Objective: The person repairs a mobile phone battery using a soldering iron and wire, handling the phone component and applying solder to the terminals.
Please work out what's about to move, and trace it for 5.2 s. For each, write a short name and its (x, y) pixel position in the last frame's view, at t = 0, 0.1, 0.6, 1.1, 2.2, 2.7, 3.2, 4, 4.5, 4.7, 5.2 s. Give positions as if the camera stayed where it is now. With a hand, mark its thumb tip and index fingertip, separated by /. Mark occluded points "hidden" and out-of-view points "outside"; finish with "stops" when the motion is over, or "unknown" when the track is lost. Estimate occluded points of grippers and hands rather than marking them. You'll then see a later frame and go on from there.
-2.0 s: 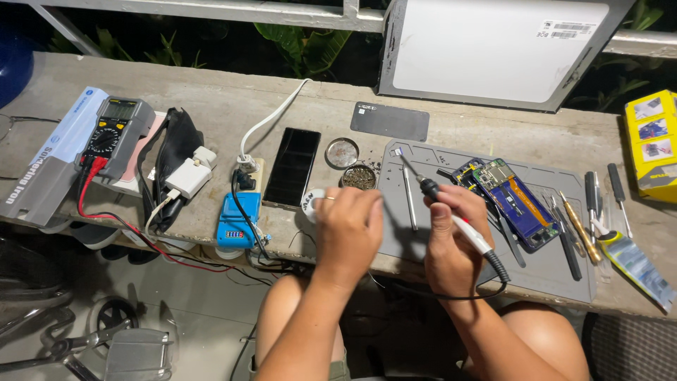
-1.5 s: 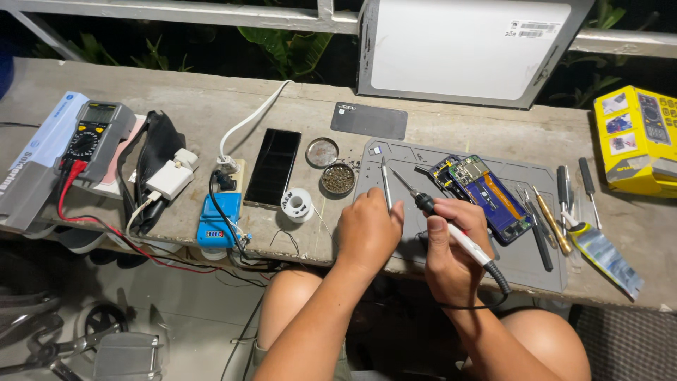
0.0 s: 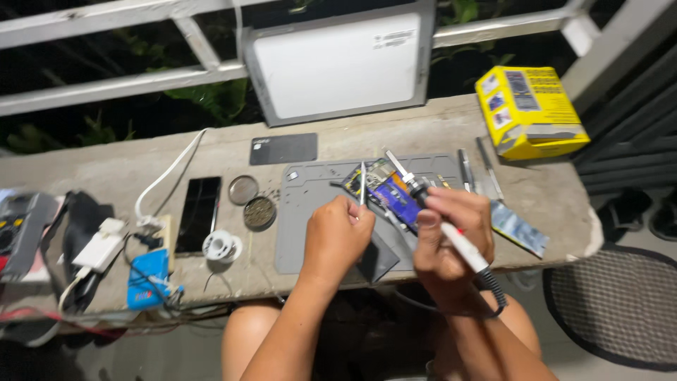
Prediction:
white-handled soldering iron: (439, 217) (488, 202) (568, 195) (576, 202) (577, 197) (561, 194) (454, 195) (462, 197) (474, 205) stops
slim silver craft knife: (363, 187) (396, 179) (459, 165) (476, 168) stops
black-handled screwdriver: (443, 219) (443, 219) (450, 218) (456, 216) (470, 178) (476, 186) hidden hidden hidden hidden hidden
gold screwdriver: (456, 202) (456, 202) (456, 202) (456, 202) (481, 189) (483, 195) stops
left hand: (365, 211)/(355, 221) (394, 200)/(383, 211) (452, 182)/(444, 191) (458, 233)/(452, 236) (493, 198)/(459, 180) (488, 213)/(455, 192) (367, 220)/(356, 206) (406, 257)/(405, 262) (401, 254)/(404, 250) (413, 253)/(401, 250) (387, 219)/(373, 215)
right hand: (420, 212)/(425, 202) (472, 191)/(473, 185) (573, 178)/(562, 174) (578, 184)/(570, 181) (577, 179)/(569, 177) (560, 178)/(551, 176) (451, 180)/(446, 178) (454, 187)/(453, 177) (467, 194)/(464, 185) stops

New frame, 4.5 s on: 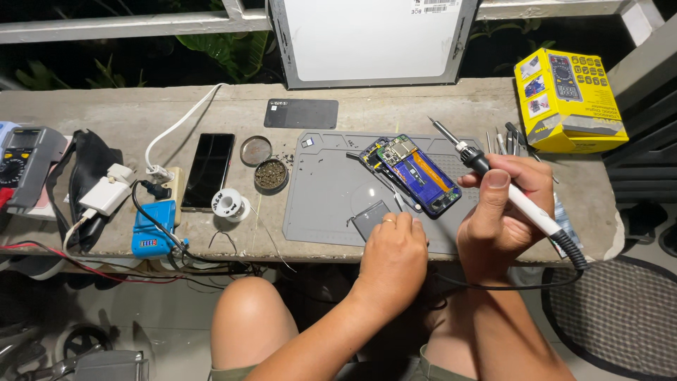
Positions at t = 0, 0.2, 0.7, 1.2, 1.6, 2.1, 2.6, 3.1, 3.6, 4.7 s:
white-handled soldering iron: (505, 187) (507, 190) (504, 192) (507, 190) (515, 192) (586, 190) (617, 193) (582, 189) (431, 182) (356, 178)
flat metal pry tool: (402, 206) (397, 203) (399, 212) (401, 219) (396, 211) (431, 199) (488, 159) (486, 168) stops
left hand: (412, 233)/(415, 230) (423, 235)/(411, 230) (401, 197)/(387, 191) (383, 187)/(368, 191) (379, 181)/(372, 192) (432, 159)/(417, 173) (490, 145)/(475, 155) (451, 152)/(441, 158) (303, 163)/(303, 163) (257, 164)/(260, 163)
right hand: (501, 174)/(496, 166) (502, 177)/(497, 168) (499, 178)/(491, 169) (504, 176)/(495, 173) (513, 173)/(503, 173) (586, 174)/(572, 169) (622, 174)/(605, 172) (582, 172)/(565, 170) (427, 170)/(424, 164) (345, 162)/(353, 167)

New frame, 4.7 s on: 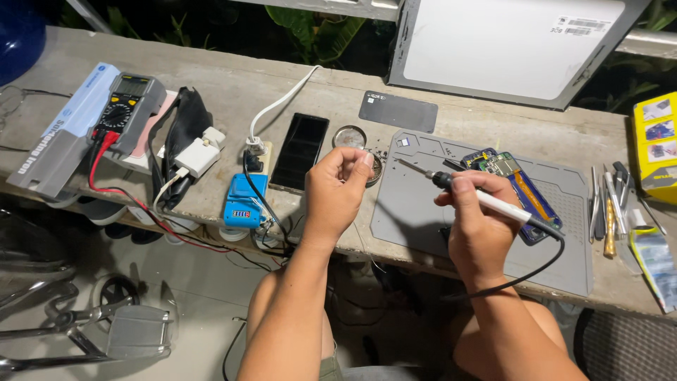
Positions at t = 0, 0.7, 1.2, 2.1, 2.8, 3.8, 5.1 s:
white-handled soldering iron: (474, 194) (428, 191) (454, 183) (427, 175) (421, 180) (421, 181) (443, 182)
strand of solder wire: (359, 235) (359, 235) (359, 235) (359, 235) (359, 235) (359, 235) (347, 212)
left hand: (367, 159)/(370, 159) (309, 160)/(312, 160) (317, 156)/(320, 156) (328, 156)/(330, 155) (326, 158)/(332, 157) (325, 158)/(331, 157) (369, 275)/(374, 272)
right hand: (467, 175)/(471, 181) (408, 182)/(419, 179) (437, 170)/(445, 170) (412, 163)/(418, 165) (401, 170)/(407, 172) (400, 170)/(407, 172) (428, 166)/(432, 171)

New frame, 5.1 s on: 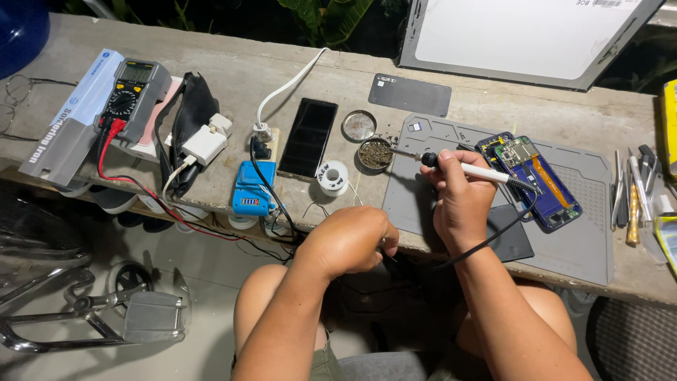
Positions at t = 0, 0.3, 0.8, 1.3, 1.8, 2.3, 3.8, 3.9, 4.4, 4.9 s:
white-handled soldering iron: (458, 166) (460, 171) (463, 172) (463, 171) (462, 171) (451, 162) (435, 165) (435, 165) (447, 163) (463, 160)
strand of solder wire: (358, 199) (357, 196) (357, 195) (358, 193) (373, 204) (361, 143) (364, 139) (364, 141) (353, 141) (367, 140)
left hand: (380, 262)/(386, 259) (377, 255)/(385, 254) (383, 253)/(389, 252) (383, 251)/(386, 248) (401, 223)/(400, 218) (348, 147)/(352, 144) (354, 136)/(362, 136) (351, 138)/(356, 137) (341, 151)/(343, 153) (354, 148)/(356, 149)
right hand: (442, 150)/(446, 156) (442, 153)/(445, 160) (444, 157)/(448, 162) (445, 156)/(449, 161) (445, 157)/(448, 162) (435, 148)/(439, 154) (418, 154)/(423, 158) (418, 154)/(423, 158) (426, 149)/(431, 155) (454, 141)/(453, 155)

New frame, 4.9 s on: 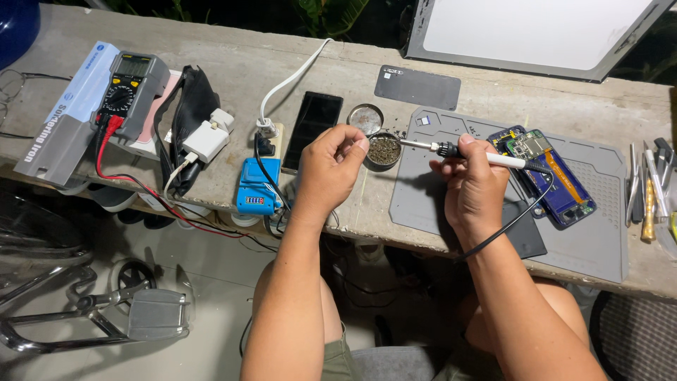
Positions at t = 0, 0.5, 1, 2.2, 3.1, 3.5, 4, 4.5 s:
right hand: (464, 135)/(464, 149) (464, 136)/(463, 149) (463, 137)/(461, 149) (473, 136)/(469, 150) (455, 143)/(463, 141) (451, 149)/(462, 144) stops

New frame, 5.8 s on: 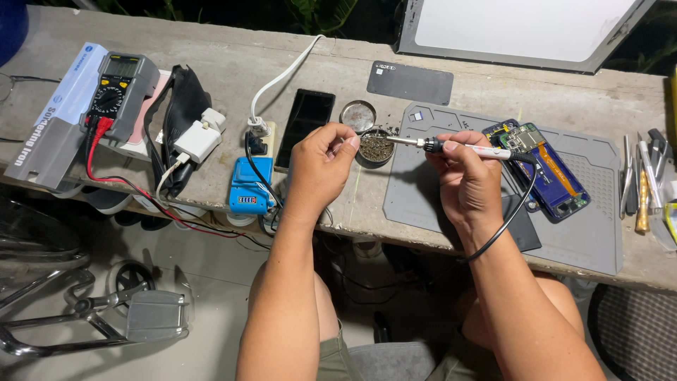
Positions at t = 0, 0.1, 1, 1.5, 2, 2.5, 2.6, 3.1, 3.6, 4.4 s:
white-handled soldering iron: (460, 148) (460, 148) (460, 147) (460, 147) (491, 146) (562, 154) (610, 157) (633, 250) (601, 254) (531, 243)
strand of solder wire: (366, 132) (366, 132) (366, 132) (366, 131) (366, 131) (375, 147) (384, 153) (472, 205) (486, 203) (480, 205)
left hand: (354, 140)/(355, 142) (354, 139)/(355, 141) (355, 139)/(356, 141) (355, 139)/(356, 141) (355, 139)/(356, 141) (366, 152)/(367, 153) (374, 159)/(378, 156) (461, 203)/(461, 199) (476, 210)/(462, 211) (465, 202)/(468, 199)

